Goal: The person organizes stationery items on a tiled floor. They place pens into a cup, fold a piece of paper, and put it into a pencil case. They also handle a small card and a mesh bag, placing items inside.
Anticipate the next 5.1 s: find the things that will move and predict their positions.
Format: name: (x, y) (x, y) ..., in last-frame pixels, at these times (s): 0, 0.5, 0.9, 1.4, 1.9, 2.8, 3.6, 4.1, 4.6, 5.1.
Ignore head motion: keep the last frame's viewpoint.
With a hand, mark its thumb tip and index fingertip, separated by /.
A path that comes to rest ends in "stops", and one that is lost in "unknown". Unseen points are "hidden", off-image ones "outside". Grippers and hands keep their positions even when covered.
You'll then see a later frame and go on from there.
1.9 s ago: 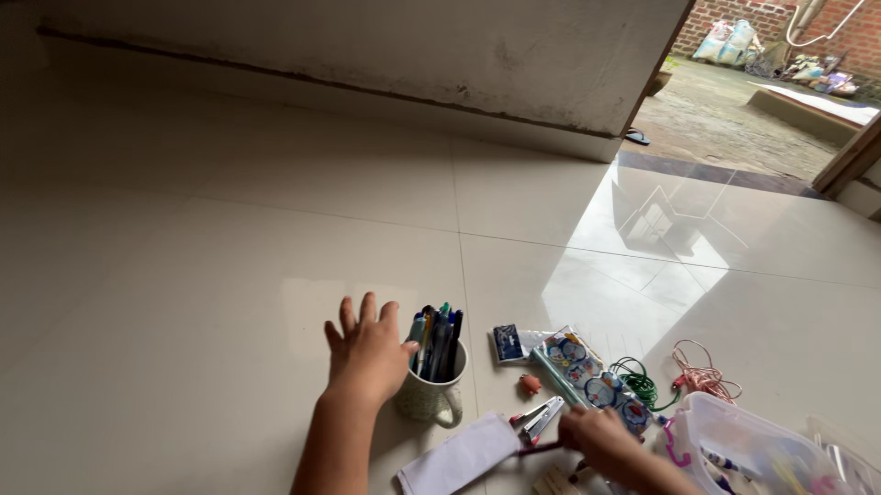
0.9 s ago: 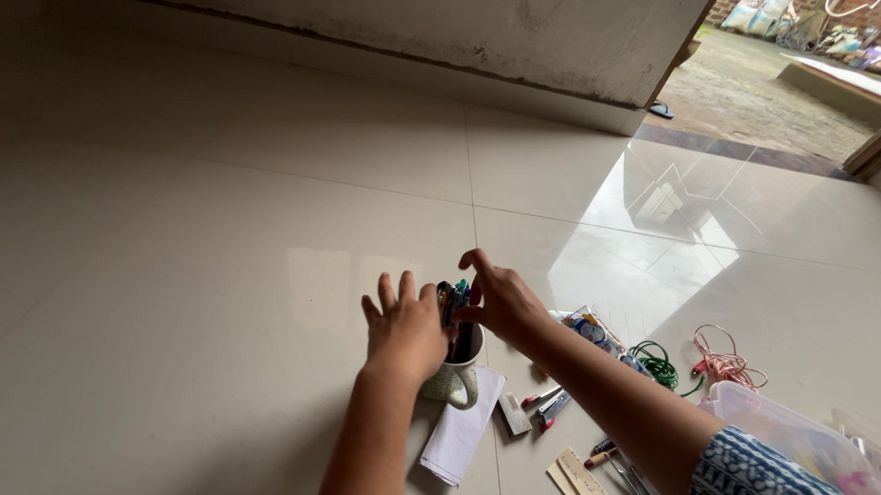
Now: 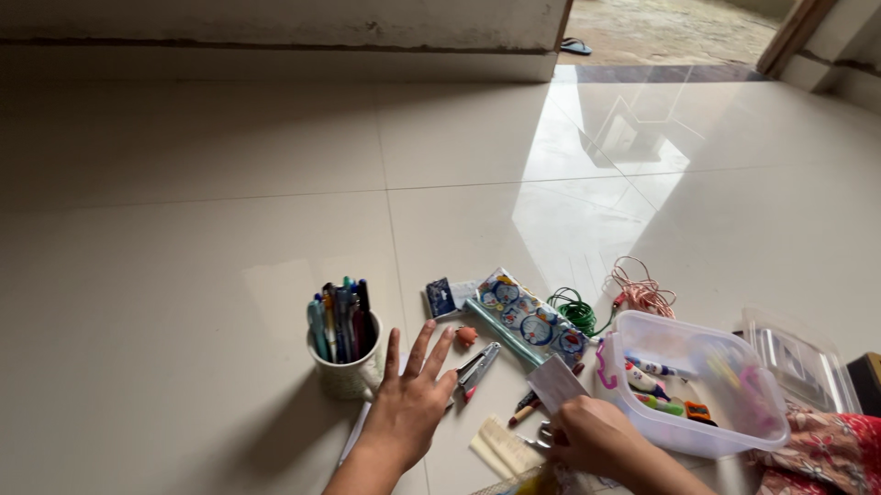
black pen: (530, 397) (577, 365) (515, 343) (409, 306) (384, 277) (356, 315) (369, 302) (369, 302) (369, 302) hidden
maroon pen: (529, 408) (522, 415) (487, 401) (423, 304) (362, 288) (270, 289) (396, 342) (404, 373) (266, 287) (274, 277)
blue and silver pen: hidden hidden hidden hidden hidden hidden hidden hidden (393, 288) (358, 308)
pink princess pencil pouch: (530, 485) (530, 485) (530, 485) (530, 485) (530, 485) hidden outside (460, 493) (416, 456) (416, 456)
folded plain white paper: (562, 389) (576, 407) stops
left hand: (433, 401)/(443, 384) (443, 399)/(454, 349) (452, 374)/(431, 350) (415, 331)/(417, 333) (345, 315)/(341, 308) (257, 302)/(262, 294) (384, 355)/(390, 348) (396, 388)/(402, 373) (271, 301)/(261, 289) (274, 297)/(261, 281)
right hand: (557, 447)/(559, 435) (536, 412)/(524, 401) (496, 408)/(493, 398) (432, 354)/(421, 322) (399, 256)/(401, 243) (344, 290)/(352, 282) outside (508, 492)/(484, 469) (407, 254)/(409, 231) (358, 284)/(362, 262)

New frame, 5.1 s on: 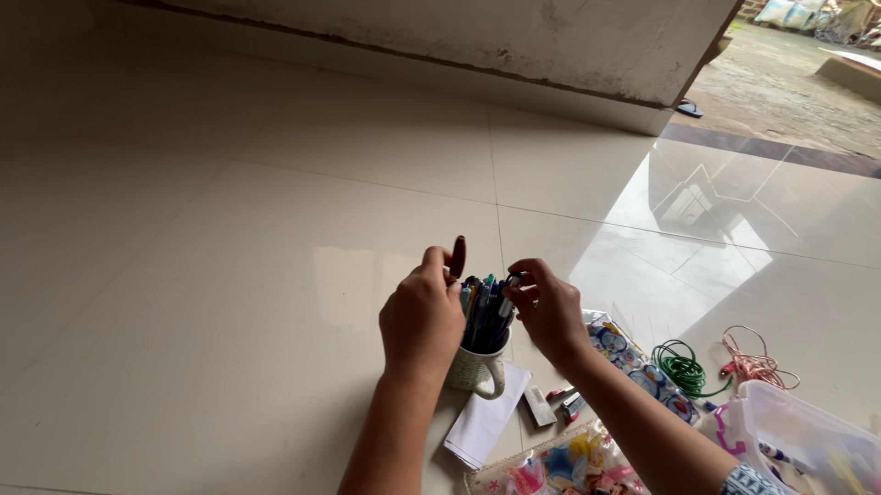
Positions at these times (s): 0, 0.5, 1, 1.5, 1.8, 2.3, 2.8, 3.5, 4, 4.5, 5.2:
pale green patterned mug of pens: (475, 364) (475, 364) (475, 364) (475, 364) (475, 364) (488, 357) (469, 350) (447, 343) stops
maroon pen: (456, 265) (466, 271) (472, 280) (473, 284) (476, 290) hidden hidden (415, 297) stops
blue cartoon pencil pouch: (636, 366) (636, 366) (636, 366) (636, 366) (636, 366) (636, 366) (636, 366) (619, 363) (724, 405) (758, 395) (758, 395)
left hand: (455, 283)/(447, 266) (465, 286)/(457, 269) (464, 295)/(461, 282) (473, 293)/(468, 290) (459, 291)/(459, 284) (476, 331)/(435, 280) (520, 320)/(494, 260) (551, 401)/(558, 354) (543, 462)/(537, 408) (553, 456)/(543, 426) (601, 377)/(579, 345)
right hand: (505, 289)/(512, 269) (489, 283)/(497, 263) (489, 303)/(495, 269) (482, 264)/(476, 249) (488, 258)/(482, 246) (489, 357)/(509, 304) (467, 355)/(479, 331) (631, 395)/(648, 350) (731, 410)/(760, 341) (816, 460)/(827, 393) (749, 411)/(745, 364)

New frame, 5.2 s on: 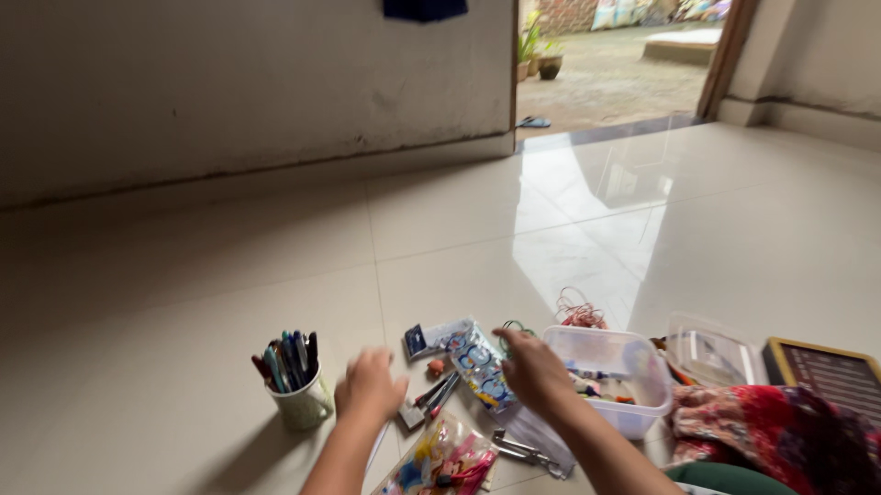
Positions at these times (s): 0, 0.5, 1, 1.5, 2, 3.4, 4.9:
folded white printed paper: (379, 440) (389, 418) (428, 362) (456, 362) (449, 355) (460, 382) (446, 345)
left hand: (404, 380)/(389, 362) (375, 422)/(369, 408) (418, 370)/(415, 358) (460, 391)/(438, 355) (457, 379)/(433, 346) (446, 371)/(456, 365) (381, 345)/(384, 357)
right hand: (499, 364)/(490, 332) (487, 356)/(479, 326) (466, 360)/(460, 347) (466, 360)/(455, 358) (461, 365)/(448, 361) (458, 385)/(455, 377) (515, 328)/(512, 312)

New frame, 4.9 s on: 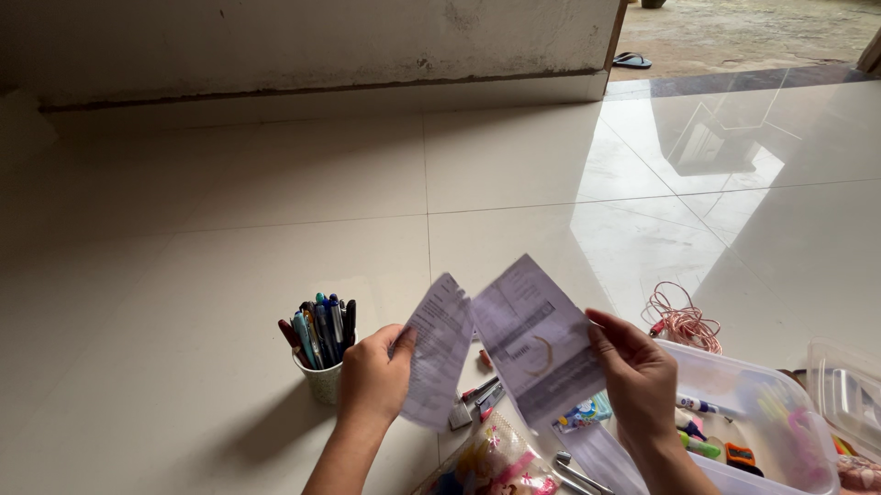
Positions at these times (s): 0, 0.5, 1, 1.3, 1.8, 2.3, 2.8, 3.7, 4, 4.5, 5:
folded white printed paper: (496, 344) (450, 347) (456, 357) (490, 369) (516, 361) (501, 380) (494, 399) (502, 373) (500, 376) (500, 368) (494, 369)
left hand: (413, 330)/(414, 344) (420, 328)/(443, 340) (429, 347)/(457, 352) (466, 347)/(486, 365) (449, 322)/(468, 343) (469, 365)/(472, 348) (461, 374)/(481, 366) (445, 368)/(460, 347) (436, 371)/(450, 373) (426, 361)/(443, 368) (461, 385)/(451, 341)
right hand: (591, 336)/(589, 312) (549, 345)/(552, 309) (541, 353)/(528, 346) (511, 381)/(491, 380) (541, 364)/(522, 367) (533, 368)/(553, 331) (512, 384)/(510, 374) (554, 360)/(540, 356) (556, 361)/(552, 360) (548, 362)/(550, 340) (543, 363)/(544, 341)

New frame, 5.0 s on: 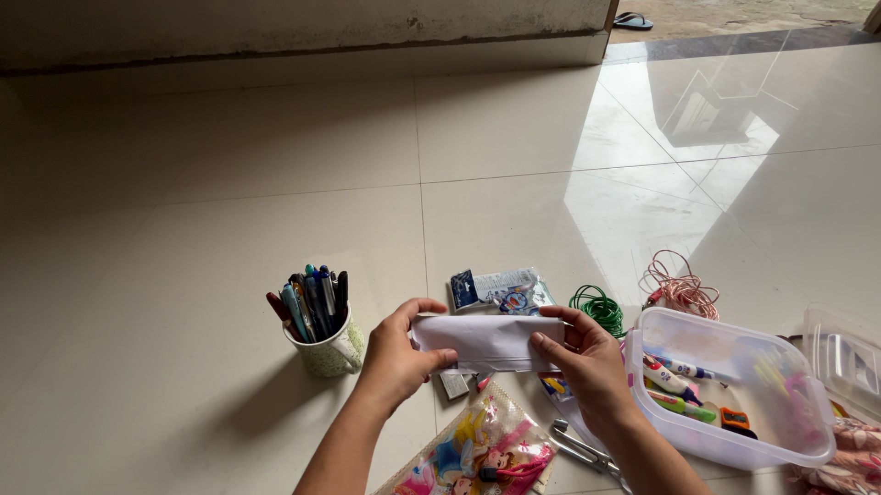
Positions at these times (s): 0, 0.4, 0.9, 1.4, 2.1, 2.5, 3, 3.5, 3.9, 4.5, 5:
folded white printed paper: (489, 342) (499, 337) (497, 341) (493, 347) (491, 346) (489, 326) (485, 339) (483, 400) (483, 384) (479, 370) (429, 381)
left hand: (455, 359)/(444, 316) (468, 357)/(471, 327) (490, 357)/(489, 352) (488, 367)/(484, 348) (473, 360)/(455, 343) (431, 333)/(406, 327) (470, 343)/(474, 342) (467, 380)/(481, 372) (455, 375)/(458, 361) (433, 349)/(435, 338) (418, 361)/(415, 374)
right hand: (538, 336)/(540, 314) (546, 334)/(549, 314) (539, 341)/(534, 324) (534, 346)/(528, 326) (535, 344)/(529, 322) (538, 341)/(535, 322) (491, 380)/(494, 348) (507, 378)/(496, 363) (521, 367)/(509, 360) (525, 362)/(517, 353) (549, 347)/(539, 336)

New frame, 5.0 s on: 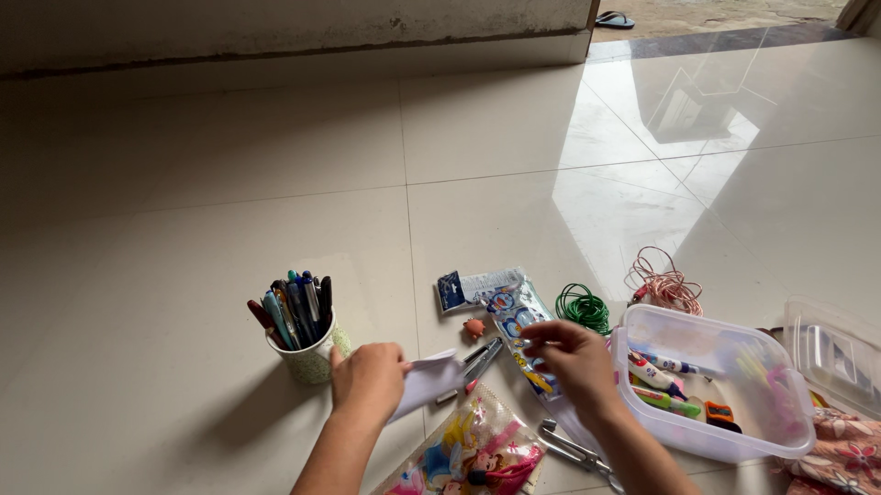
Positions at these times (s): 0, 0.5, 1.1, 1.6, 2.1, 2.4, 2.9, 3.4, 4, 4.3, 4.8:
folded white printed paper: (417, 384) (388, 405) (364, 402) stops
folded plain white paper: (571, 419) (543, 399) (526, 387) (408, 411) outside (407, 376) (399, 259) (398, 263) (407, 289) (357, 258) (376, 306)
left hand: (406, 363)/(404, 376) (426, 362)/(415, 320) (437, 366)/(430, 328) (458, 355)/(464, 330) (469, 359)/(481, 303) (482, 367)/(488, 309) (454, 306)/(449, 309) (408, 287)/(424, 296) (403, 308)/(389, 303) (413, 309)/(399, 295) (433, 321)/(428, 298)
right hand: (536, 345)/(525, 334) (528, 368)/(517, 352) (576, 398)/(558, 359) (514, 347)/(515, 320) (493, 350)/(491, 324) (513, 334)/(499, 327) (525, 293)/(513, 285) (529, 296)/(519, 286) (551, 301)/(549, 287) (524, 315)/(554, 260) (503, 332)/(507, 303)

